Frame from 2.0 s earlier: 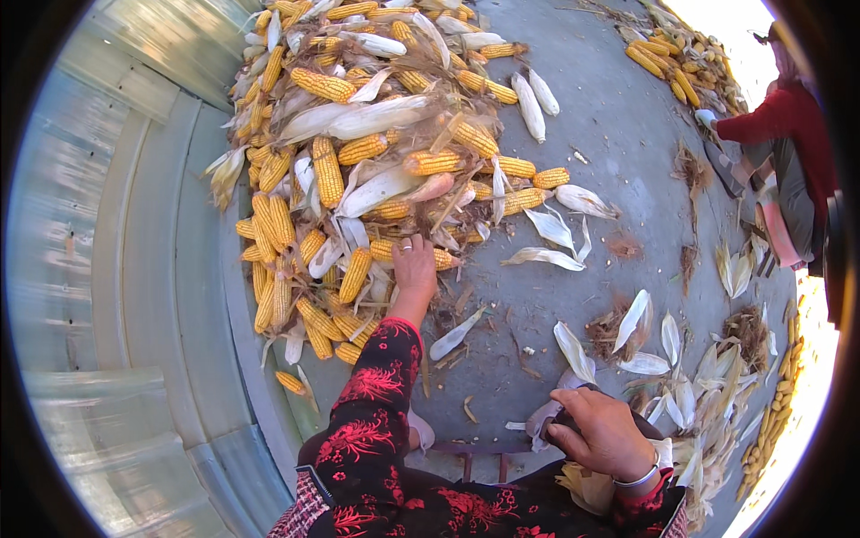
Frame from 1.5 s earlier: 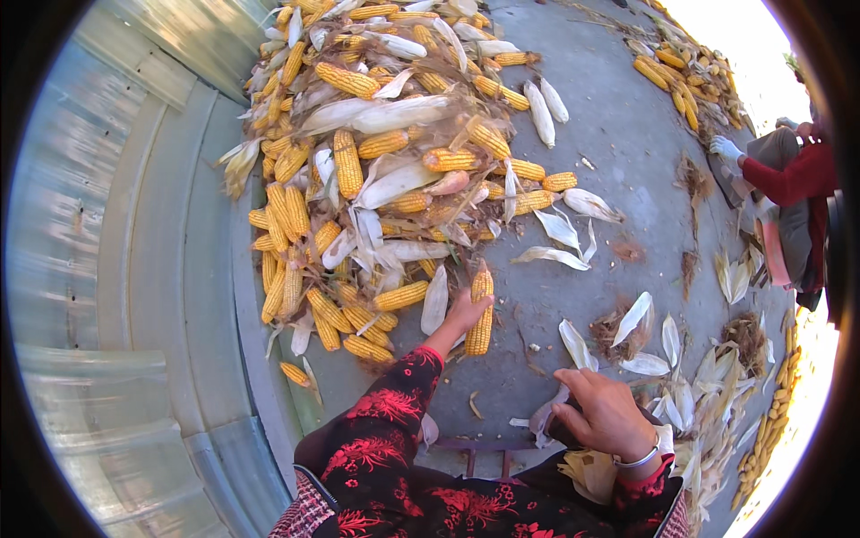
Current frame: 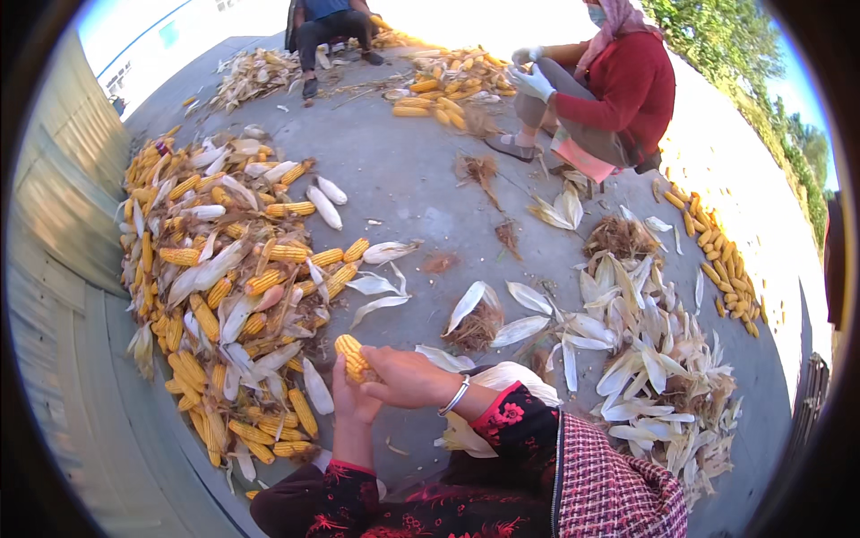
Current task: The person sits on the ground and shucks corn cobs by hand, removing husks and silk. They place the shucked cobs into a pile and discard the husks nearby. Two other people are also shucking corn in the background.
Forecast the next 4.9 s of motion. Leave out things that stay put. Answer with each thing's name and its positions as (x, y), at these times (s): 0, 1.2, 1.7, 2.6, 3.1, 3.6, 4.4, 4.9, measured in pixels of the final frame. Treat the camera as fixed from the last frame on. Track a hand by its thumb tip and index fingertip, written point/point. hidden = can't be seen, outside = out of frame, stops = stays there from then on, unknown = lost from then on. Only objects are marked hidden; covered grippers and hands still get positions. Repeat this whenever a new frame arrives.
shucked yellow corn cob: (353, 359) (293, 402) (296, 411) stops
small unshucked corn ear: (317, 387) (317, 387) (343, 382) (403, 387) stops
large unshucked corn ear: (275, 359) (275, 359) (275, 359) (268, 392) (268, 398) (268, 373) (330, 356) (313, 359)
left hand: (346, 353)/(373, 348) (314, 411)/(315, 410) (339, 390)/(334, 383) (313, 385)/(311, 380) (311, 395)/(308, 389) (310, 369)/(296, 360) (299, 325)/(316, 317) (300, 341)/(295, 333)
right hand: (369, 387)/(370, 356) (384, 432)/(366, 404) (371, 416)/(361, 391) (371, 414)/(361, 388) (375, 415)/(363, 387) (366, 413)/(356, 384) (334, 365)/(328, 341) (329, 360)/(327, 336)

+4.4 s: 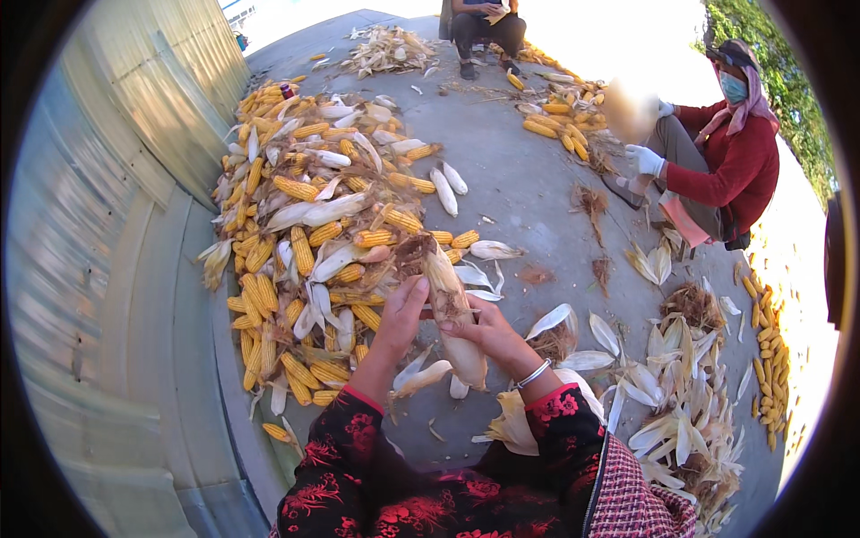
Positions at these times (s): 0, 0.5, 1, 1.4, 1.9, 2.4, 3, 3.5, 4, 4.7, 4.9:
large unshucked corn ear: (453, 312) (440, 310) (448, 319) (436, 337) (424, 332) (420, 331) (442, 331) (476, 305) (503, 289) (496, 284) (499, 278)
tuft of brown corn silk: (415, 252) (403, 255) (382, 264) (383, 271) (371, 278) (353, 291) (382, 281) (371, 283) (440, 312) (464, 342) (467, 343)
long pale husk leaf: (425, 377) (422, 365) (408, 389) (413, 401) (433, 386) (445, 388) (427, 395) (412, 389) (429, 368) (462, 385) (471, 386)
left hand: (422, 280)/(437, 278) (420, 293)/(416, 285) (364, 273)/(359, 272) (401, 281)/(398, 263) (373, 274)/(380, 272) (334, 270)/(344, 270) (374, 278)/(381, 283) (370, 278)/(378, 280) (450, 324)/(461, 318) (482, 343)/(475, 335) (482, 343)/(472, 340)
right hand: (442, 325)/(440, 303) (436, 320)/(439, 300) (447, 306)/(440, 309) (439, 326)/(432, 332) (426, 345)/(434, 333) (418, 353)/(428, 337) (431, 331)/(430, 322) (487, 280)/(465, 284) (530, 259)/(504, 260) (501, 276)/(486, 284) (494, 278)/(492, 279)

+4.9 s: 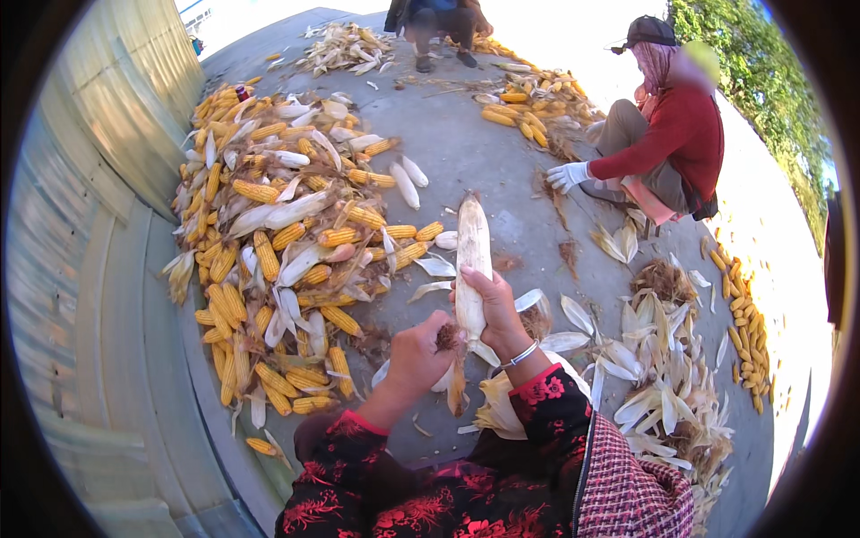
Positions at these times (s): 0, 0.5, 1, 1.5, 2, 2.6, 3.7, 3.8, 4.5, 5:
large unshucked corn ear: (473, 268) (541, 243) (470, 247) (483, 250) (494, 248) (590, 241) (430, 315) (463, 304) (573, 358) (487, 372)
stacked bundle of pale husks: (511, 401) (511, 401) (511, 401) (511, 401) (506, 394) (526, 391) (486, 422) (487, 423) (490, 431) (482, 430)
tuft of brown corn silk: (446, 336) (404, 328) hidden hidden hidden hidden hidden hidden hidden hidden
long pale husk leaf: (456, 379) (436, 356) (514, 304) hidden hidden hidden hidden hidden hidden hidden
curved white husk leaf: (430, 288) (430, 288) (430, 288) (430, 288) (430, 288) (430, 288) (430, 288) (475, 256) (508, 292) (508, 292)
clump of brown corn silk: (535, 320) (535, 320) (535, 320) (535, 320) (535, 320) (535, 320) (535, 320) (535, 320) (554, 347) hidden
left hand: (462, 334)/(451, 333) (419, 323)/(410, 330) (452, 287)/(456, 276) (443, 340)/(438, 329) (525, 415)/(525, 412) (533, 423)/(539, 389) (493, 438)/(495, 406) (492, 439)/(495, 407) (499, 445)/(505, 414) (501, 446)/(509, 415)
right hand: (467, 268)/(463, 269) (523, 241)/(527, 238) (467, 268)/(461, 246) (487, 249)/(472, 246) (513, 237)/(486, 234) (598, 273)/(579, 242) (436, 335)/(439, 314) (455, 317)/(467, 302) (571, 355)/(578, 356) (498, 376)/(499, 366)

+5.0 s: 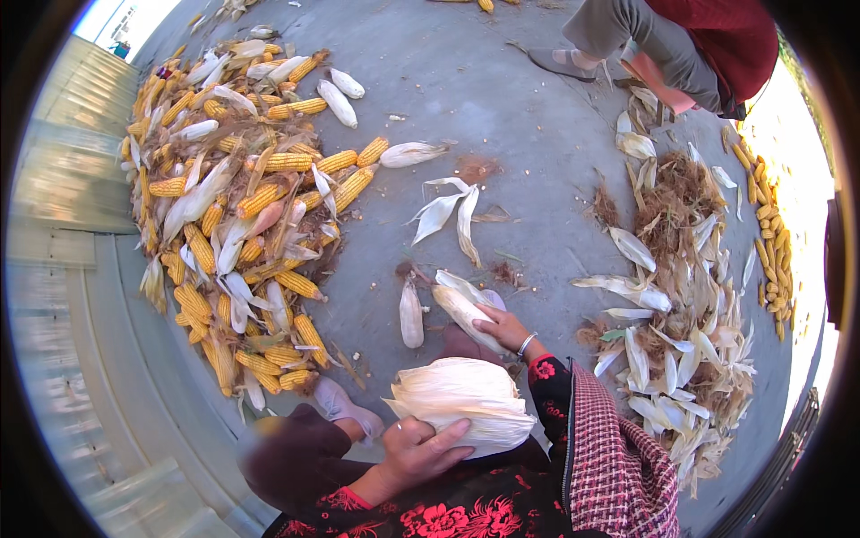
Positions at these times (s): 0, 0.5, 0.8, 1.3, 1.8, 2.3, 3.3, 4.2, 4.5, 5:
large unshucked corn ear: (469, 315) (584, 267) (446, 239) (610, 314) (579, 334) (598, 340) (447, 271) (443, 279) (421, 283) (353, 322)
stacked bundle of pale husks: (460, 403) (466, 405) (462, 403) (507, 395) (497, 387) (494, 390) (453, 433) (440, 443) stops
left hand: (465, 449)/(465, 426) (467, 451)/(466, 428) (467, 447)/(469, 425) (508, 436)/(518, 414) (504, 425)/(510, 401) (502, 429)/(507, 402) (437, 476)/(453, 460) (319, 475)/(331, 469) (381, 427)/(389, 416) (329, 317)/(344, 283)
right hand: (481, 321)/(484, 303) (588, 275)/(595, 268) (454, 239)/(463, 230) (617, 312)/(606, 311) (580, 343)/(572, 344) (598, 361)/(599, 349) (465, 287)/(455, 281) (458, 324)/(469, 288) (436, 319)/(438, 285) (398, 384)/(400, 315)

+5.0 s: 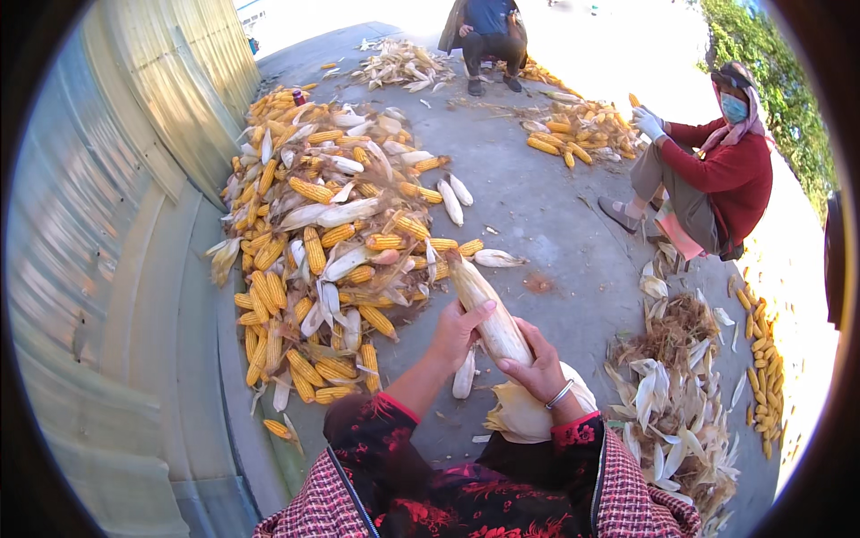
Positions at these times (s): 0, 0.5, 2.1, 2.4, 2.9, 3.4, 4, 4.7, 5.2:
large unshucked corn ear: (489, 313) (415, 308) (454, 304) (466, 304) (467, 306) (455, 299) (442, 288) (458, 325) (460, 321)
left hand: (486, 300)/(486, 293) (380, 271)/(421, 266) (421, 283)/(422, 278) (419, 285)/(423, 279) (421, 284)/(424, 278) (436, 286)/(429, 278) (419, 279)/(416, 277) (439, 297)/(434, 290) (431, 293)/(430, 284)
right hand: (503, 360)/(516, 319) (577, 302)/(567, 269) (467, 296)/(447, 307) (477, 282)/(449, 292) (473, 285)/(447, 286) (450, 309)/(453, 288) (446, 320)/(457, 277) (455, 298)/(447, 288) (473, 283)/(454, 282)

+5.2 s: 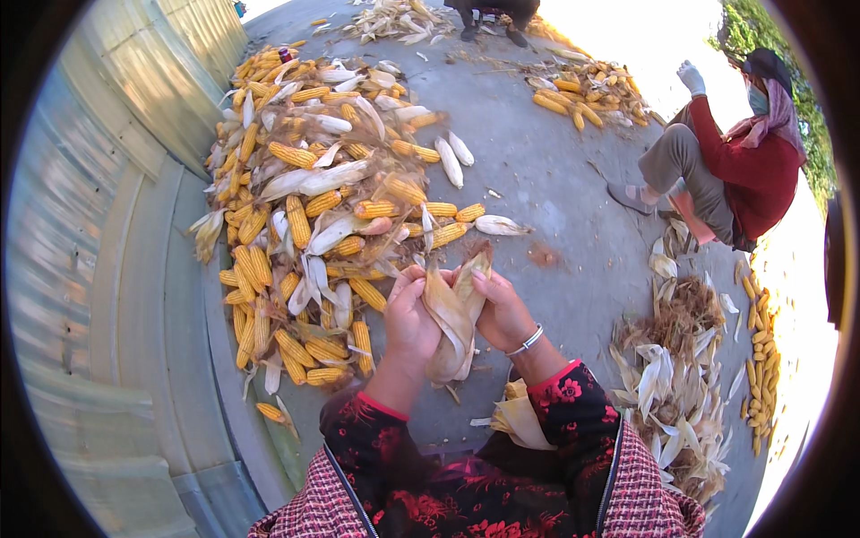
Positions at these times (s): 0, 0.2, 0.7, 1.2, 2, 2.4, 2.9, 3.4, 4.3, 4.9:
large unshucked corn ear: (461, 316) (481, 301) (534, 287) (531, 294) (524, 251) (523, 253) (490, 271) (453, 305) (533, 250) (515, 235)
bunch of outer husk leaves: (447, 313) (451, 332) (464, 362) (453, 388) (466, 377) (482, 387) (444, 424) (419, 430) (483, 402) hidden
left hand: (427, 281)/(425, 270) (425, 286)/(425, 277) (466, 367)/(471, 346) (503, 356)/(492, 318) (499, 344)/(478, 319) (507, 339)/(506, 321) (515, 366)/(497, 370) (508, 394)/(497, 382) (522, 314)/(518, 301) (495, 314)/(476, 298)
right hand: (477, 272)/(453, 268) (509, 252)/(480, 252) (588, 229)/(564, 234) (588, 228)/(550, 232) (521, 245)/(513, 252) (532, 243)/(506, 251) (477, 293)/(473, 288) (444, 320)/(445, 319) (554, 225)/(519, 232) (519, 241)/(487, 244)

